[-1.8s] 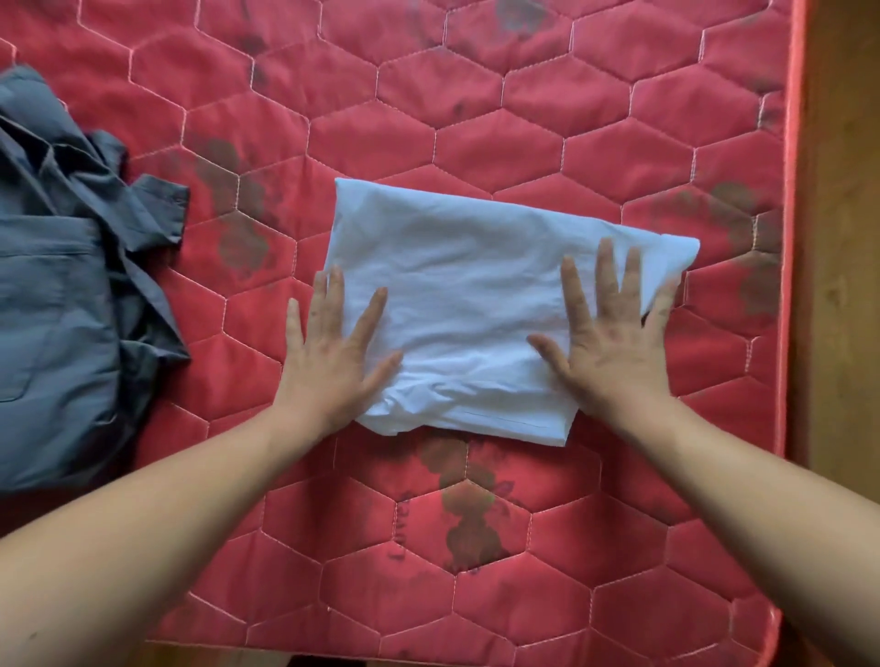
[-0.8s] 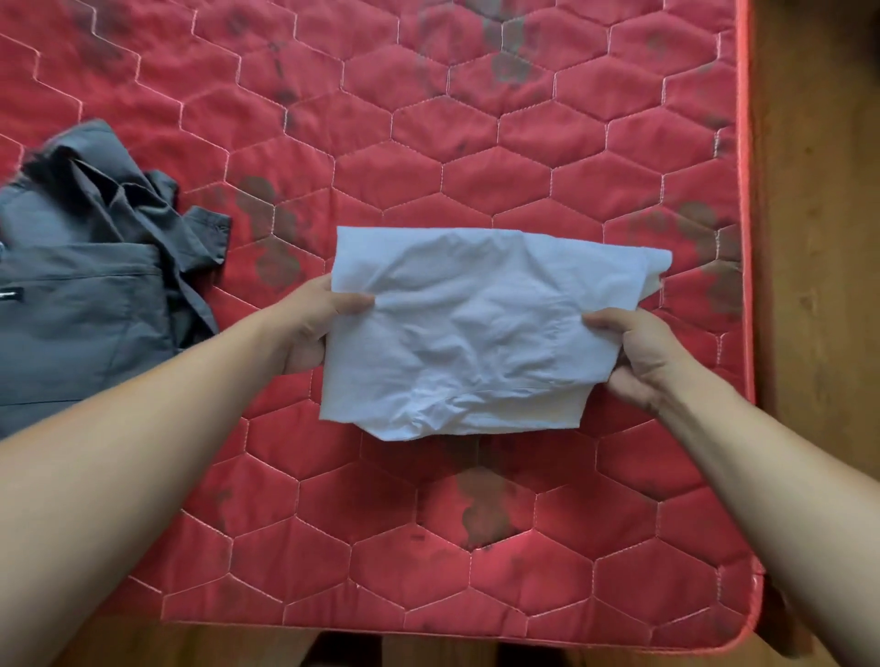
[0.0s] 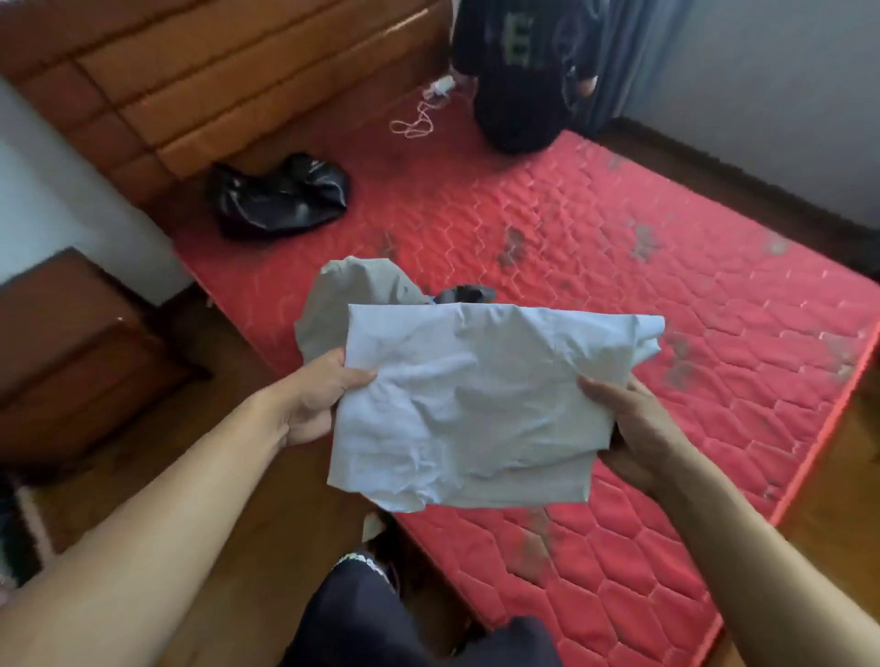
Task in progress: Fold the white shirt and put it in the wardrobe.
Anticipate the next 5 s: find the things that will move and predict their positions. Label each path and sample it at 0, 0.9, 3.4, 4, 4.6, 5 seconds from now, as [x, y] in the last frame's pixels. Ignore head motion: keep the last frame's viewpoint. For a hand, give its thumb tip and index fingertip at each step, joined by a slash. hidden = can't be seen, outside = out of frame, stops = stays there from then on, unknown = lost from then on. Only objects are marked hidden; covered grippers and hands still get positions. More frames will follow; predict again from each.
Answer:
white shirt: [477, 404] outside outside outside stops
left hand: [385, 375]/[399, 360] outside outside outside outside outside
right hand: [577, 383]/[568, 361] outside outside outside outside outside

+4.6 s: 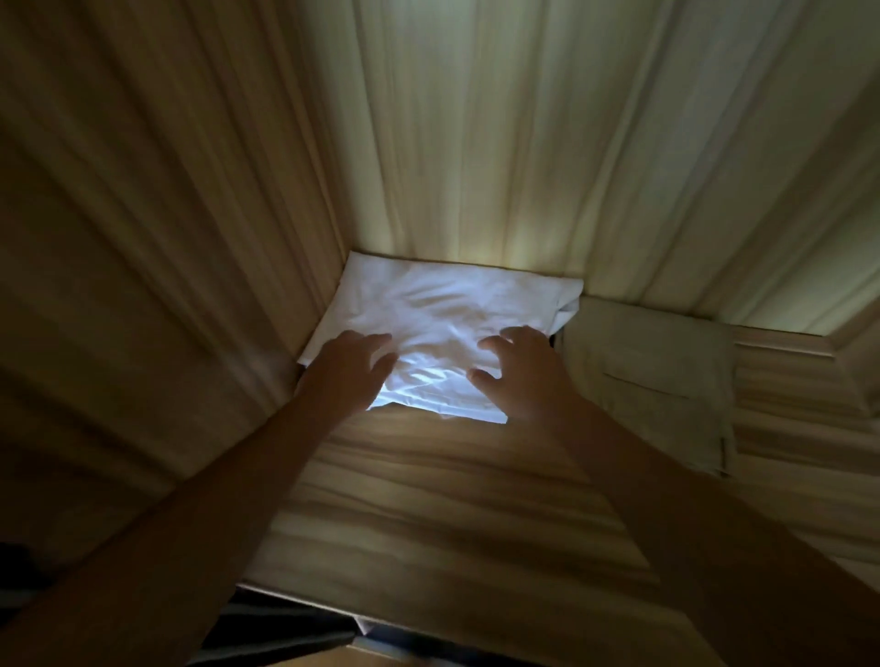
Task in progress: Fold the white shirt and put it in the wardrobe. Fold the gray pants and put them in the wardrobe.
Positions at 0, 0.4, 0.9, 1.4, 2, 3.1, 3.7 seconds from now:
left hand: [393, 356]/[387, 335] [364, 502]/[355, 471] outside/[260, 652] outside outside unknown
right hand: [470, 371]/[482, 340] [470, 493]/[482, 441] outside/[420, 608] outside outside unknown

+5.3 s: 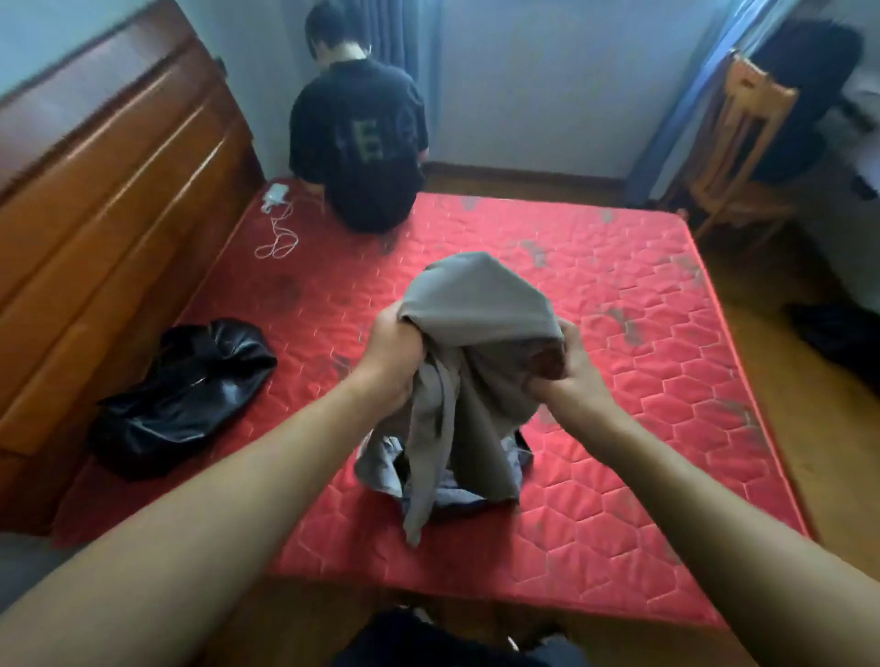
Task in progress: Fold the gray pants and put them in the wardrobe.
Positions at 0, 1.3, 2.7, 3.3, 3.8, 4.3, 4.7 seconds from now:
light gray pants: [461, 378] [667, 415] [682, 432] [592, 430] [713, 484] [805, 482] outside
left hand: [428, 305]/[452, 301] [808, 345]/[758, 301] [691, 323]/[723, 303] [506, 276]/[566, 260] [598, 442]/[593, 406] [701, 357]/[742, 360] [839, 392]/[821, 404]
right hand: [512, 385]/[529, 335] [752, 342]/[733, 330] [812, 383]/[819, 384] [727, 351]/[734, 359] outside outside outside

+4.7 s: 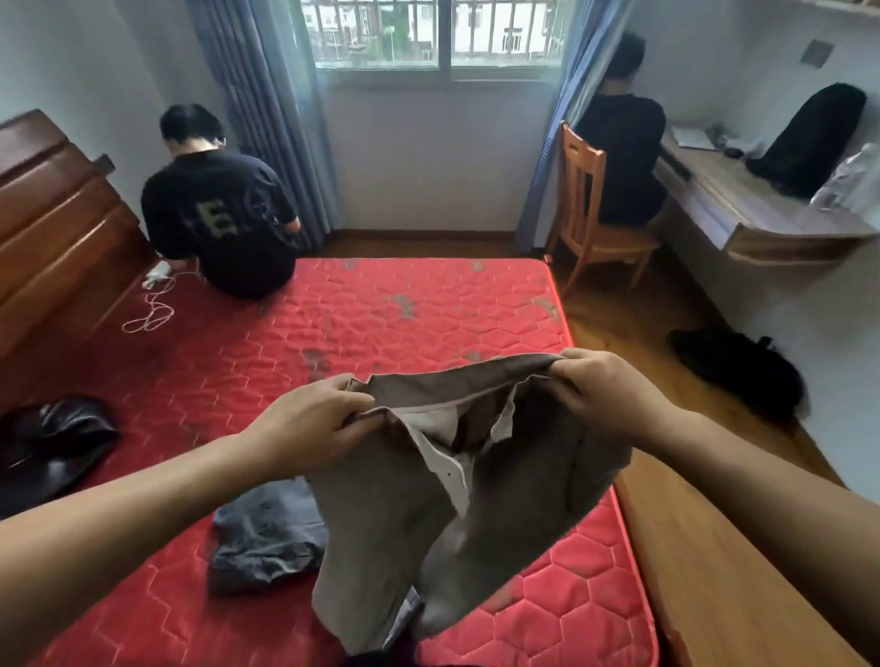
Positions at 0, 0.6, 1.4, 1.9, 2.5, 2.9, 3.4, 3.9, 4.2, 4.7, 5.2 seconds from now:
light gray pants: [440, 502] [466, 461] [460, 510] [451, 520] [436, 504] [464, 503] [471, 424] [439, 428] [413, 422] [468, 389] [511, 382]
left hand: [377, 420]/[349, 433] [392, 374]/[385, 382] [451, 424]/[471, 404] [432, 441]/[484, 436] [375, 419]/[423, 421] [372, 423]/[364, 412] [376, 304]/[372, 293] [363, 280]/[337, 272] [350, 292]/[313, 286] [341, 200]/[309, 138] [481, 242]/[480, 211]
right hand: [544, 381]/[550, 387] [548, 369]/[552, 385] [517, 413]/[496, 411] [517, 460]/[532, 450] [500, 514]/[503, 458] [535, 420]/[531, 416] [616, 249]/[579, 246] [574, 321]/[565, 294] [551, 336]/[530, 330] [607, 184]/[607, 154] [561, 176]/[599, 54]

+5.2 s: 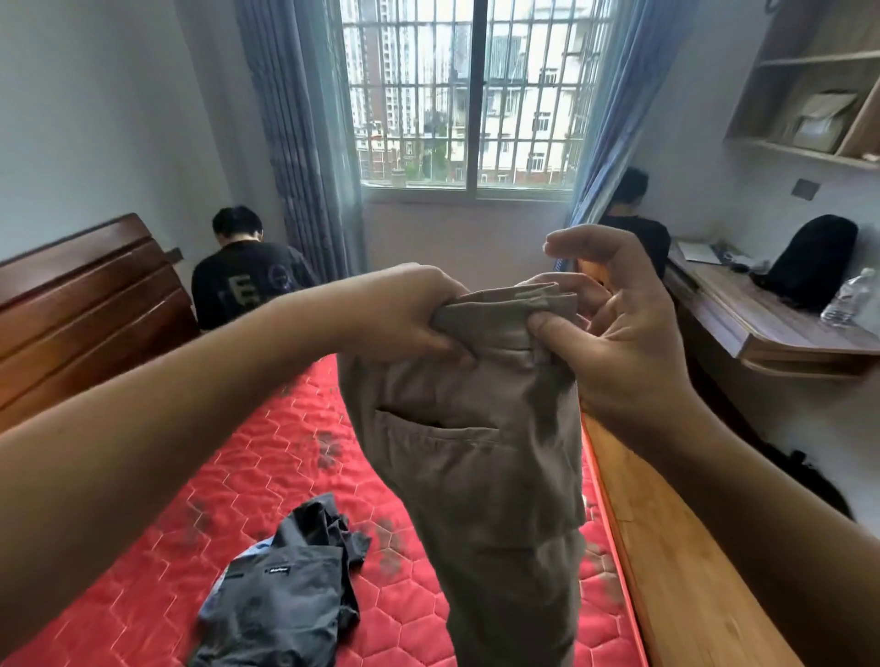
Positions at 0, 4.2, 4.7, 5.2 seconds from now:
light gray pants: [488, 488] [160, 432] [328, 458] [488, 532]
left hand: [470, 363]/[472, 337] [216, 287]/[228, 255] [239, 289]/[226, 226] [431, 432]/[467, 435]
right hand: [529, 321]/[551, 244] [328, 355]/[343, 303] [430, 348]/[451, 296] [554, 451]/[553, 439]

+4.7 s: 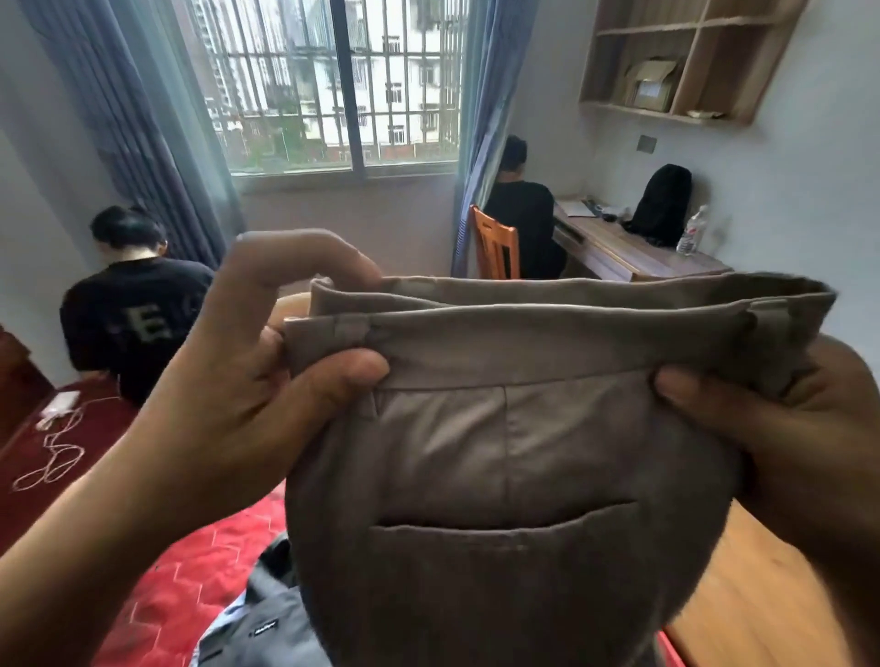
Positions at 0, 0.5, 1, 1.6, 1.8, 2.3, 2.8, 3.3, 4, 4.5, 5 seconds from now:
light gray pants: [509, 523] [519, 515] [458, 510] [448, 570] [450, 579] [455, 597] [467, 627] [461, 630] [461, 634] [459, 626] [460, 626]
left hand: [377, 347]/[354, 264] [434, 435]/[475, 427] [404, 427]/[398, 413] outside outside outside outside outside outside outside outside
right hand: [704, 374]/[654, 304] [554, 418]/[550, 408] [470, 409]/[473, 406] outside/[500, 666] outside outside outside outside outside outside outside

